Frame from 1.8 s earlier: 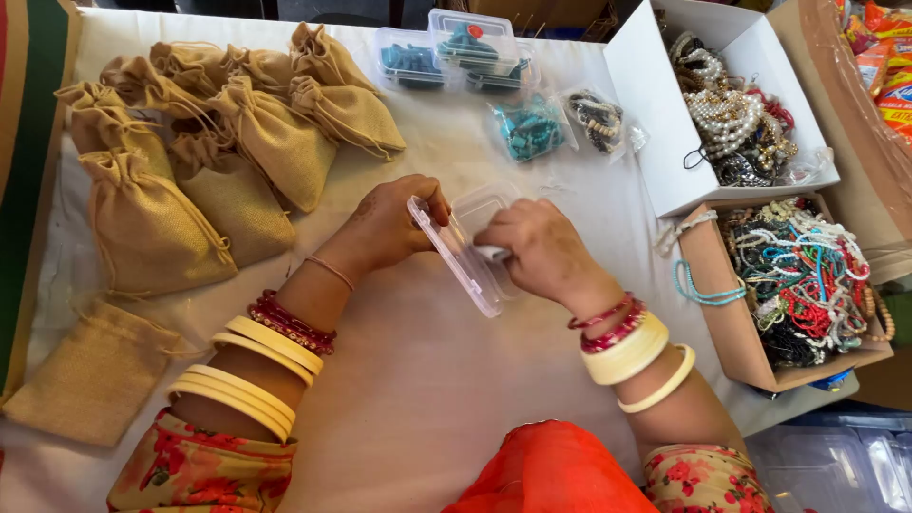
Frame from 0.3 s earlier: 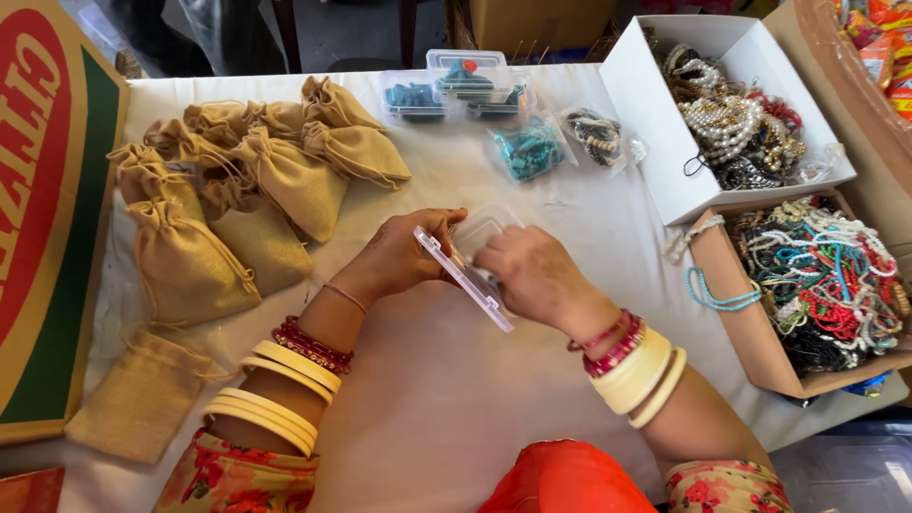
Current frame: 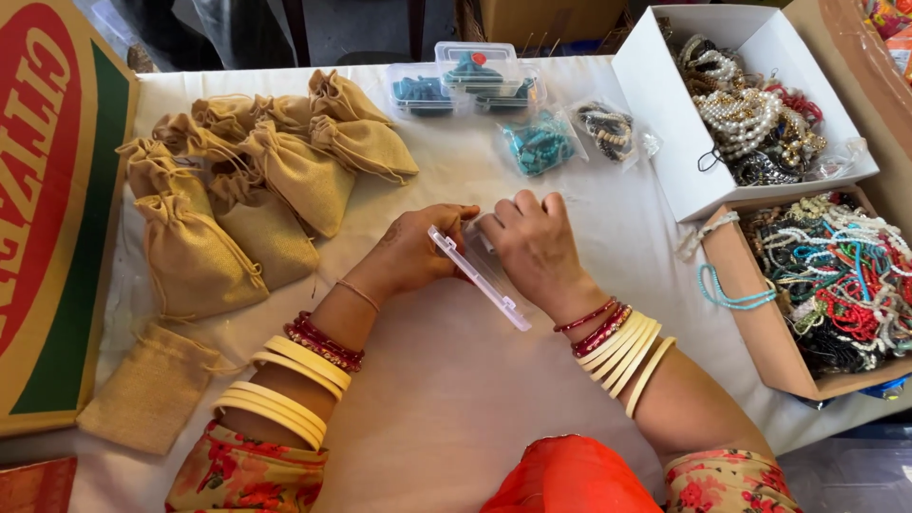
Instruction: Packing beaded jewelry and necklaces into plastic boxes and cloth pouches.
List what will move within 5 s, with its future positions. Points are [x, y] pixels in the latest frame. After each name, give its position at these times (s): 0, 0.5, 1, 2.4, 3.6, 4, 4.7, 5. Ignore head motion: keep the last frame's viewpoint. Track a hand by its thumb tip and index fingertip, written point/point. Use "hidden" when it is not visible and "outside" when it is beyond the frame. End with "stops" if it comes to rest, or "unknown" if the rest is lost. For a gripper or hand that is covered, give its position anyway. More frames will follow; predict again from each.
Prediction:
clear hinged plastic box: [482, 265] [483, 254] [480, 258] [478, 258] [447, 213] [457, 221] [446, 224] [460, 210]
small white wiping cloth: [484, 239] [504, 276] [503, 238] [486, 225] [467, 253] [447, 289] [477, 245] [450, 279]
left hand: [469, 275]/[450, 248] [470, 273]/[449, 242] [471, 271]/[450, 243] [468, 267]/[452, 237] [432, 216]/[428, 209] [426, 211]/[429, 201] [432, 216]/[426, 210] [435, 213]/[427, 205]
right hand: [496, 231]/[493, 232] [509, 282]/[502, 274] [519, 243]/[515, 240] [499, 225]/[494, 223] [484, 263]/[465, 224] [453, 302]/[444, 259] [488, 251]/[479, 219] [456, 287]/[449, 248]

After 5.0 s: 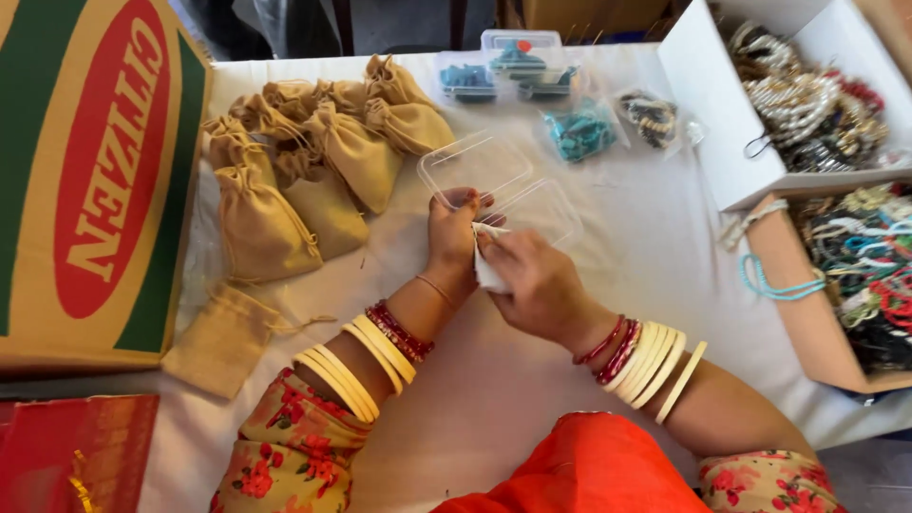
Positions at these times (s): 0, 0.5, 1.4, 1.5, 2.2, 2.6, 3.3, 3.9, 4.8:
clear hinged plastic box: [499, 197] [502, 196] [501, 190] [523, 191] [469, 160] [526, 175] [570, 170] [557, 190] [531, 181]
small white wiping cloth: [489, 259] [490, 254] [508, 244] [505, 258] [498, 249] [498, 253] [552, 200] [665, 158] [641, 193]
left hand: [475, 199]/[467, 191] [472, 196]/[467, 192] [476, 182]/[476, 182] [473, 175]/[493, 187] [447, 174]/[447, 167] [489, 187]/[506, 165] [562, 247]/[552, 163] [531, 240]/[531, 154] [508, 210]/[514, 160]
right hand: [495, 268]/[488, 230] [499, 259]/[490, 223] [531, 253]/[498, 218] [507, 263]/[485, 231] [499, 265]/[495, 225] [503, 263]/[488, 243] [563, 211]/[550, 180] [655, 182]/[641, 162] [644, 191]/[622, 188]

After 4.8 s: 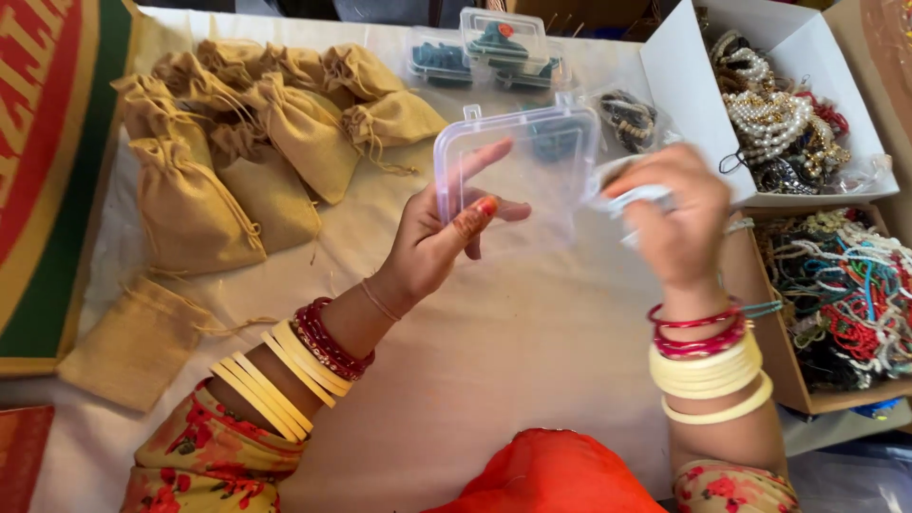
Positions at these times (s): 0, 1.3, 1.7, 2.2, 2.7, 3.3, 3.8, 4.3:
clear hinged plastic box: [516, 174] [610, 175] [568, 210] [582, 202] [593, 154] [602, 199] [591, 171] [600, 191]
small white wiping cloth: [634, 200] [534, 237] [537, 196] [536, 247] [531, 271] [598, 224] [546, 214] [501, 274]
left hand: [487, 205]/[499, 146] [467, 207]/[537, 138] [515, 284]/[535, 215] [471, 235]/[518, 171] [524, 229]/[513, 116] [545, 270]/[539, 186] [496, 226]/[513, 131] [489, 222]/[505, 114]
right hand: [638, 198]/[615, 192] [506, 320]/[509, 291] [532, 229]/[534, 191] [506, 274]/[514, 265] [507, 261]/[516, 248] [572, 206]/[589, 184] [557, 229]/[559, 211] [502, 310]/[494, 297]

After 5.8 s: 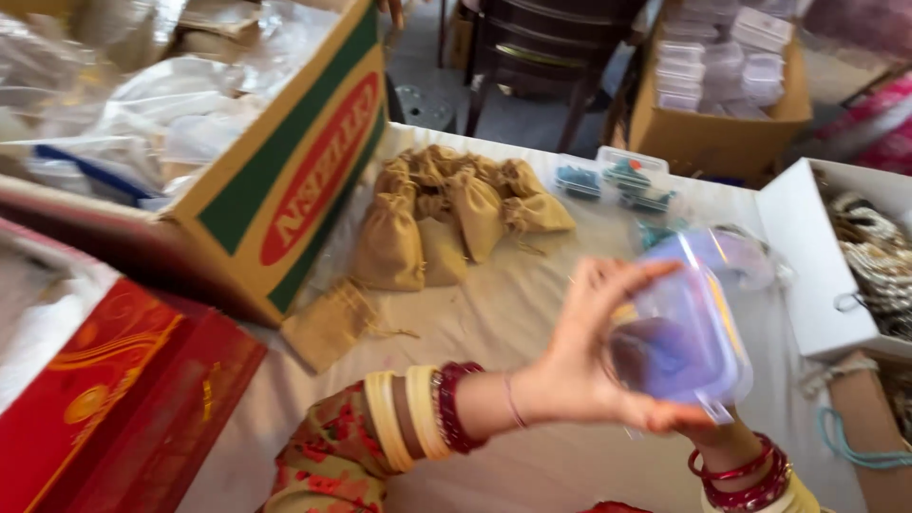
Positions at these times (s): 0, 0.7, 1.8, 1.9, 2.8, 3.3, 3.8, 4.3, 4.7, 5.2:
clear hinged plastic box: [691, 325] [654, 292] [685, 305] [700, 331] [654, 371] [693, 391] [707, 372] [726, 366] [718, 339] [746, 362]
small white wiping cloth: hidden [702, 322] [664, 360] [714, 369] [639, 388] [665, 365] [688, 344] [676, 309] [665, 383] [706, 347]
left hand: [687, 435]/[656, 281] [585, 257]/[622, 212] [662, 353]/[667, 271] [635, 368]/[696, 269] [620, 380]/[658, 276] [704, 473]/[673, 321] [677, 374]/[651, 280] [666, 331]/[668, 278] [642, 294]/[645, 239] [705, 365]/[668, 269]
right hand: [626, 364]/[680, 261] [747, 367]/[737, 295] [643, 345]/[676, 332] [678, 360]/[714, 346] [640, 401]/[663, 409] [642, 395]/[670, 365] [667, 355]/[692, 331] [669, 327]/[696, 314] [646, 381]/[669, 359] [691, 343]/[693, 316]

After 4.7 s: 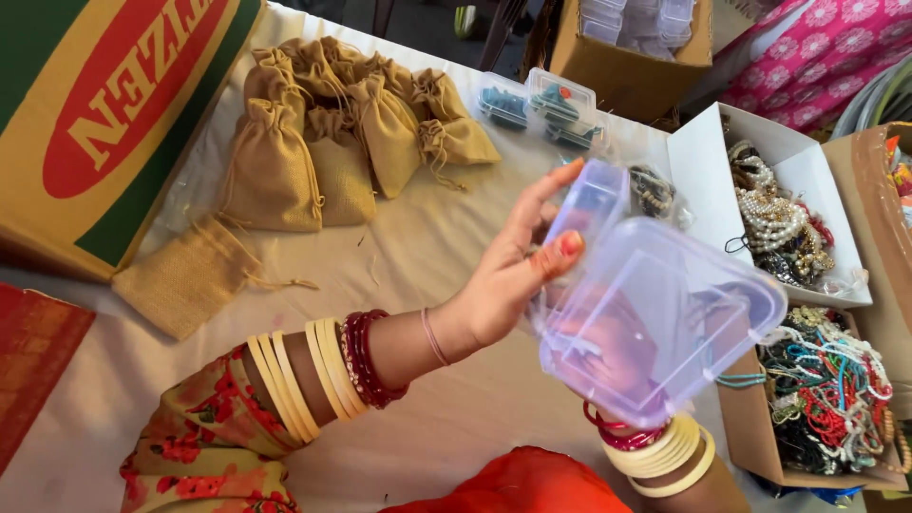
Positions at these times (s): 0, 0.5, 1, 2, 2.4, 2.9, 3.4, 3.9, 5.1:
clear hinged plastic box: [634, 292] [657, 318] [653, 341] [602, 322] [470, 164] [533, 232] [523, 223] [531, 231] [531, 231]
small white wiping cloth: [573, 335] [604, 289] [590, 264] [556, 344] [579, 358] stops
burlap drawstring pouch: [460, 143] [460, 143] [460, 143] [460, 143] [460, 143] [460, 143] [460, 143] [460, 143] [555, 150]
left hand: [572, 239]/[575, 168] [620, 321]/[602, 209] [593, 280]/[596, 243] [570, 306]/[601, 200] [462, 129]/[550, 148] [483, 163]/[540, 178] [511, 195]/[493, 127] [527, 284]/[529, 184] [546, 150]/[538, 119]
right hand: [554, 333]/[583, 312] [593, 287]/[598, 256] [593, 293]/[616, 275] [555, 343]/[551, 290] [594, 359]/[594, 300] [584, 299]/[594, 285] [552, 289]/[566, 274] [522, 298]/[533, 229] [516, 304]/[526, 233]

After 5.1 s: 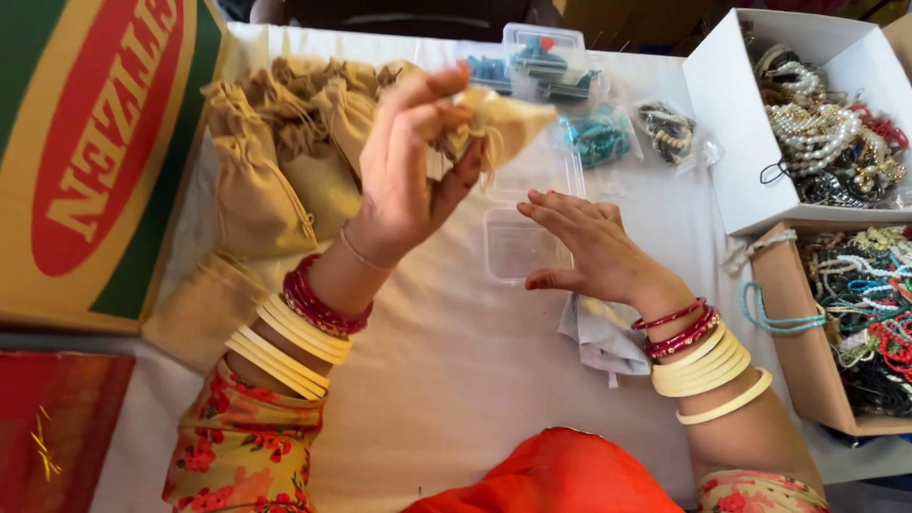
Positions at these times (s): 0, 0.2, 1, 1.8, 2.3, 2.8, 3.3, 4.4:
clear hinged plastic box: [530, 211] [530, 211] [530, 211] [530, 211] [530, 211] [530, 211] [530, 211] [546, 222]
burlap drawstring pouch: [499, 125] [522, 150] [521, 195] [540, 229] [539, 235] [529, 236] [524, 225] [538, 220]
left hand: [487, 130]/[461, 103] [509, 150]/[491, 127] [519, 163]/[506, 152] [528, 216]/[510, 209] [517, 218]/[506, 210] [504, 203]/[499, 183] [504, 217]/[494, 160] [480, 229]/[510, 190]
right hand: [528, 281]/[524, 204] [528, 283]/[525, 203] [537, 256]/[576, 138] [555, 211]/[542, 188] [529, 237]/[532, 224] [525, 233]/[525, 217] [530, 229]/[523, 217] [602, 245]/[564, 200]

